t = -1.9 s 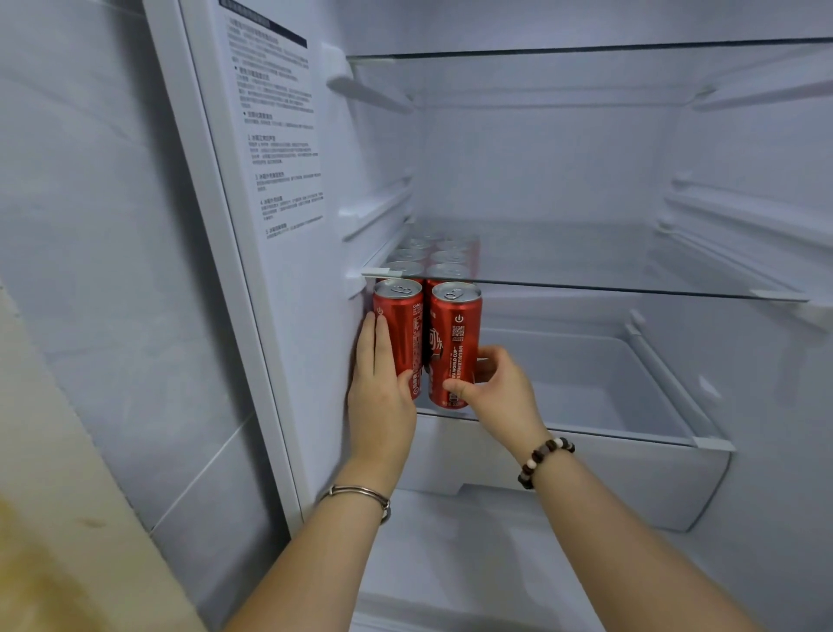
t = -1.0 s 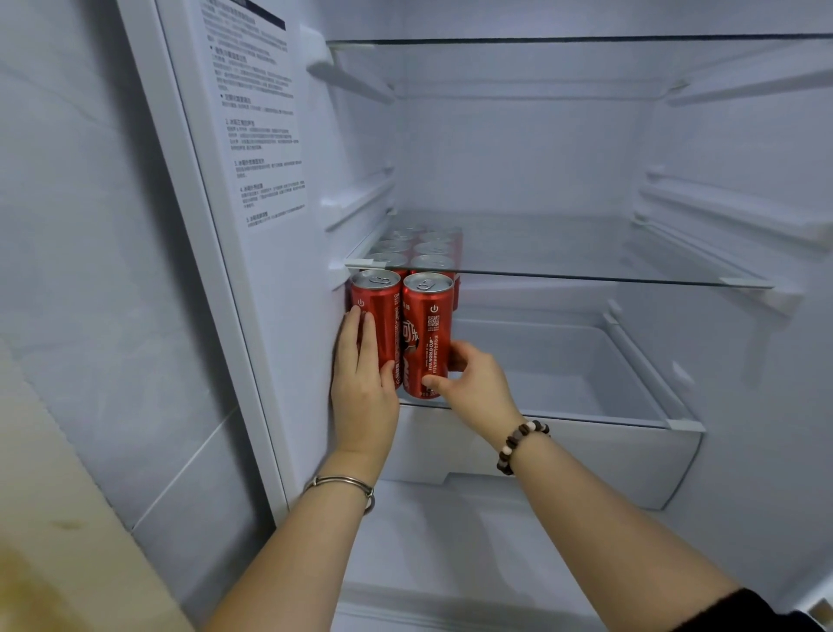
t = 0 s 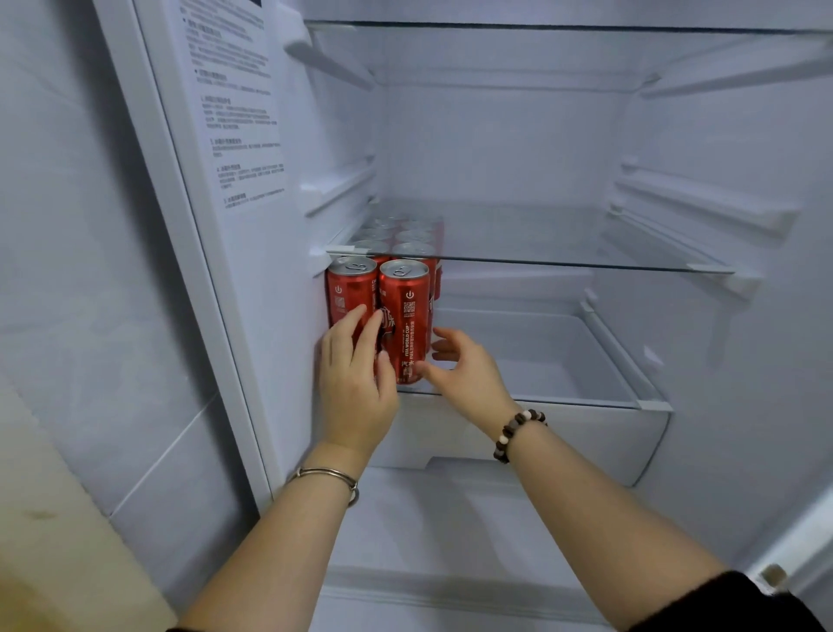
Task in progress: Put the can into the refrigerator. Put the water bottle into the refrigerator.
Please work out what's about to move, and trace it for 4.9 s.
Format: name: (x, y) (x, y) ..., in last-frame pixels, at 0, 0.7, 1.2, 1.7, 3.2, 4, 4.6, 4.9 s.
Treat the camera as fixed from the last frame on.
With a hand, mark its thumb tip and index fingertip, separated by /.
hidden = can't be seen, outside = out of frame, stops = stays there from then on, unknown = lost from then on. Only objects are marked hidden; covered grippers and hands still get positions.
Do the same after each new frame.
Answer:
left hand: (377, 346)/(373, 309) (618, 357)/(609, 282) unknown
right hand: (414, 358)/(433, 323) (688, 351)/(760, 299) unknown

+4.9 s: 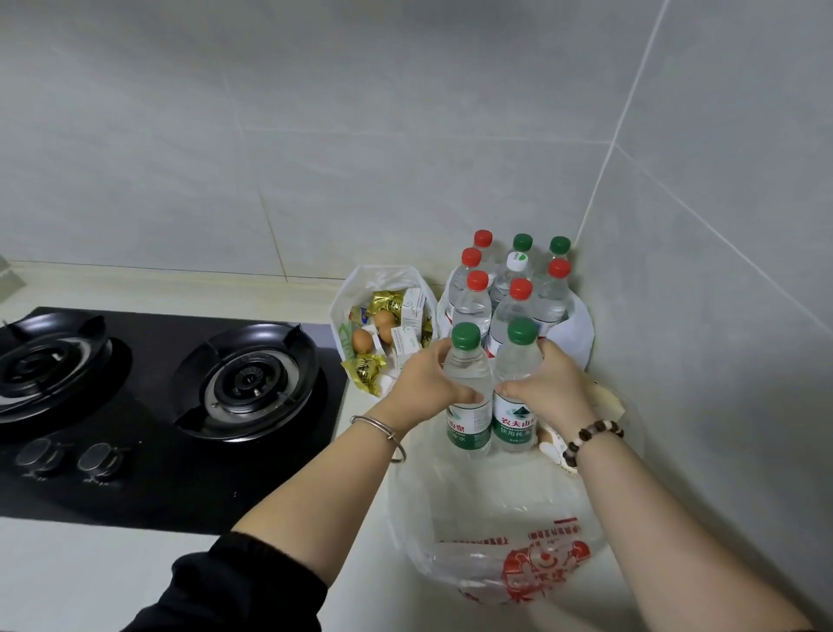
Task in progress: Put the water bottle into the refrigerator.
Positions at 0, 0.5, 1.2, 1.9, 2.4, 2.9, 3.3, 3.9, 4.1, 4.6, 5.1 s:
green-capped water bottle: (469, 390) (376, 341) hidden hidden hidden hidden hidden hidden hidden hidden hidden
green-capped water bottle: (517, 386) (441, 322) hidden hidden hidden hidden hidden hidden hidden hidden hidden
left hand: (483, 400)/(470, 352) (390, 343)/(374, 294) unknown
right hand: (493, 390)/(513, 355) (407, 324)/(433, 285) unknown

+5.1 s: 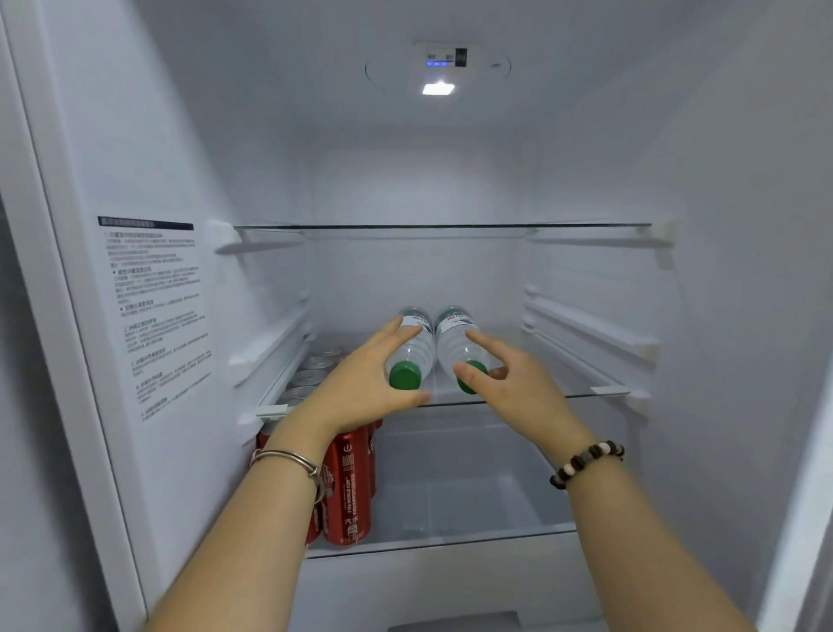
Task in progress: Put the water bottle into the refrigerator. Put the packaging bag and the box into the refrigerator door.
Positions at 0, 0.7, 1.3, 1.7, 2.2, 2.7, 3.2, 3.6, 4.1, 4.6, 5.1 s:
green-capped water bottle: (410, 347) (350, 331) (318, 327) (313, 326) (313, 320) (311, 339) (311, 339) hidden hidden hidden hidden
green-capped water bottle: (462, 347) (389, 336) (351, 333) (347, 331) (343, 331) (352, 341) (363, 354) hidden hidden hidden hidden
left hand: (431, 394)/(423, 320) (362, 343)/(350, 319) (312, 351)/(316, 321) (308, 353)/(315, 318) (313, 347)/(320, 314) (377, 334)/(382, 308) (702, 396)/(681, 313) unknown
right hand: (458, 361)/(464, 327) (388, 355)/(387, 317) (358, 355)/(373, 317) (354, 365)/(376, 317) (350, 356)/(373, 318) (429, 340)/(445, 320) outside unknown

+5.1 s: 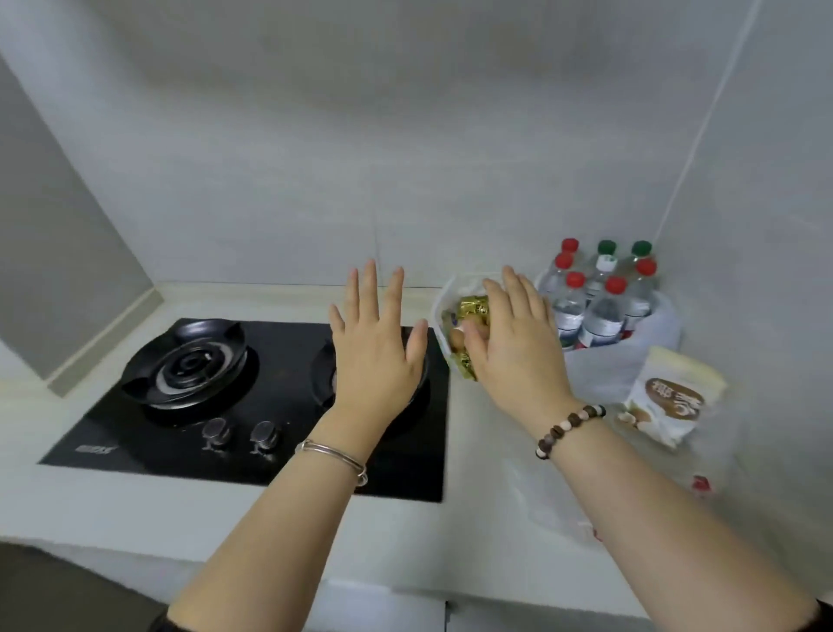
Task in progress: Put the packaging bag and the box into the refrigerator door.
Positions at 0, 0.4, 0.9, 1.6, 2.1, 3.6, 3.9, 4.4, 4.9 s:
shredded coconut packet: (672, 397) (672, 397) (652, 402) (593, 340) (504, 329) (352, 366) (150, 474) hidden hidden
small white milk carton: hidden (520, 332) (520, 332) (520, 332) hidden (422, 332) (229, 420) hidden hidden
left hand: (423, 318)/(396, 269) (541, 341)/(524, 296) (557, 382)/(544, 355) (590, 357)/(589, 340) (512, 353)/(502, 336) (340, 365)/(353, 370) (91, 481)/(147, 478) unknown
right hand: (467, 319)/(488, 284) (580, 336)/(593, 307) (678, 363)/(669, 360) (603, 285)/(591, 291) (541, 266)/(529, 247) (413, 310)/(414, 294) (203, 389)/(200, 364) unknown

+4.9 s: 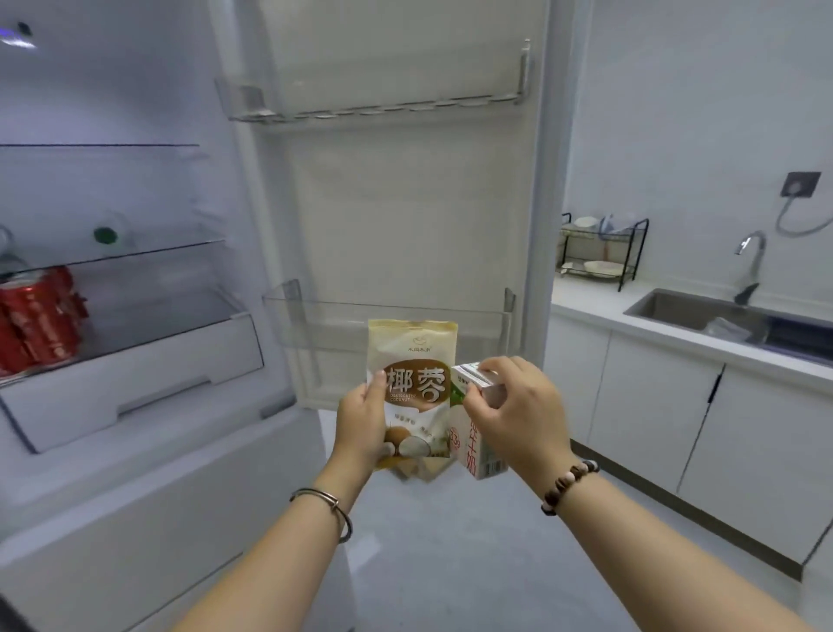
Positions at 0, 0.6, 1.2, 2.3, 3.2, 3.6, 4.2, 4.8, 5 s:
shredded coconut packet: (413, 391) (342, 231) (351, 292) (314, 289) (292, 276) stops
small white milk carton: (475, 422) (402, 329) (413, 327) (400, 324) (386, 310) (382, 260) (369, 300) (351, 303) (351, 304)
left hand: (378, 370)/(402, 392) (307, 208)/(325, 232) (317, 269)/(343, 248) (287, 254)/(285, 239) (307, 265)/(321, 260) (362, 264)/(369, 245) (318, 285)/(309, 313) (324, 298)/(320, 312) (324, 298)/(318, 310)
right hand: (470, 386)/(478, 376) (388, 278)/(390, 281) (402, 279)/(403, 280) (389, 278)/(389, 279) (377, 264)/(373, 265) (383, 216)/(381, 212) (363, 273)/(365, 260) (338, 281)/(342, 265) (338, 281)/(344, 266)

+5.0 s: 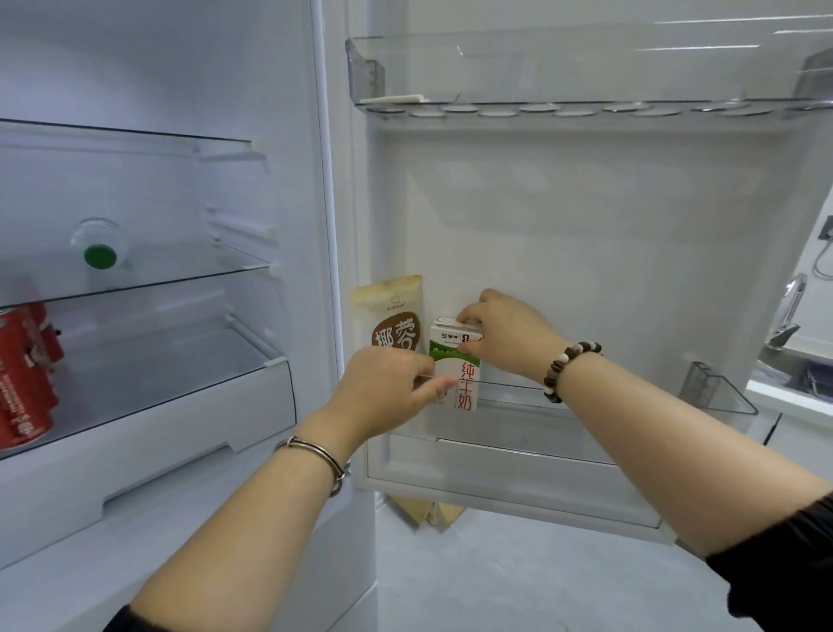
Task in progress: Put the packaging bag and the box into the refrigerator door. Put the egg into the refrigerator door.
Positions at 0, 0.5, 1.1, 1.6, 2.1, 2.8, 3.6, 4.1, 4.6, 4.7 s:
left hand: (460, 372)/(432, 381) (493, 380)/(464, 382) outside unknown
right hand: (455, 339)/(455, 317) (534, 339)/(528, 314) outside unknown

